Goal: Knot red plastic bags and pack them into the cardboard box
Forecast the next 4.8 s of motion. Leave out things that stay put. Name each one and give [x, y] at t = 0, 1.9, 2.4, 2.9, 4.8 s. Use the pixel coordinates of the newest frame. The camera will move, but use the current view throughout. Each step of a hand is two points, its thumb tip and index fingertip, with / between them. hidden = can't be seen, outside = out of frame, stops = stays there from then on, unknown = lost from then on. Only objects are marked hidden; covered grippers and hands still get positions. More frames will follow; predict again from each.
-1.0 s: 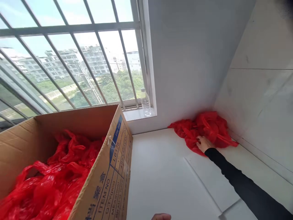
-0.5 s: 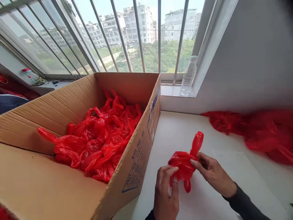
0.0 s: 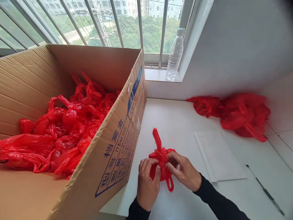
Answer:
red plastic bag: [162, 163] [172, 166] [168, 167] [166, 163] [170, 165]
left hand: [157, 166]/[158, 164] [164, 177]/[164, 171] [169, 179]/[160, 180] [157, 179]/[154, 183] unknown

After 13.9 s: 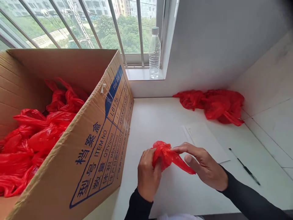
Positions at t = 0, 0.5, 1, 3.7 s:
red plastic bag: [166, 155] [162, 159] [163, 161] [172, 167]
left hand: [161, 154]/[163, 150] [148, 170]/[149, 158] [155, 176]/[156, 162] unknown
right hand: [182, 151]/[172, 148] [178, 150]/[176, 148] [178, 161]/[180, 157] [204, 155]/[189, 153]

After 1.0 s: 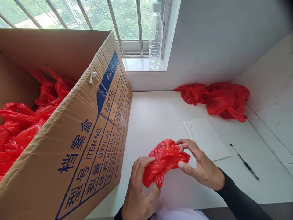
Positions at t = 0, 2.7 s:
red plastic bag: [164, 160] [174, 167]
right hand: [179, 160]/[182, 156] [209, 156]/[192, 152]

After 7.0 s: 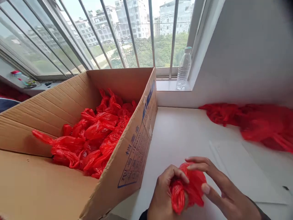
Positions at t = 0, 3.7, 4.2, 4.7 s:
red plastic bag: [222, 114] [216, 111] [202, 134] [186, 163]
right hand: [199, 184]/[189, 175] [222, 109]/[225, 106] [208, 168]/[200, 157] [196, 166]/[187, 154]

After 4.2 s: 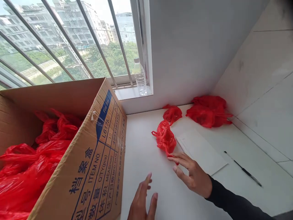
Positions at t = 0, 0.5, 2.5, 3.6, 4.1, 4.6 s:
red plastic bag: [165, 137] [157, 172] [156, 189] [169, 197] [160, 200] [162, 203]
left hand: [155, 193]/[152, 174] [155, 187]/[158, 179] [143, 192]/[145, 189] unknown
right hand: [175, 169]/[167, 161] [167, 171]/[156, 162] unknown

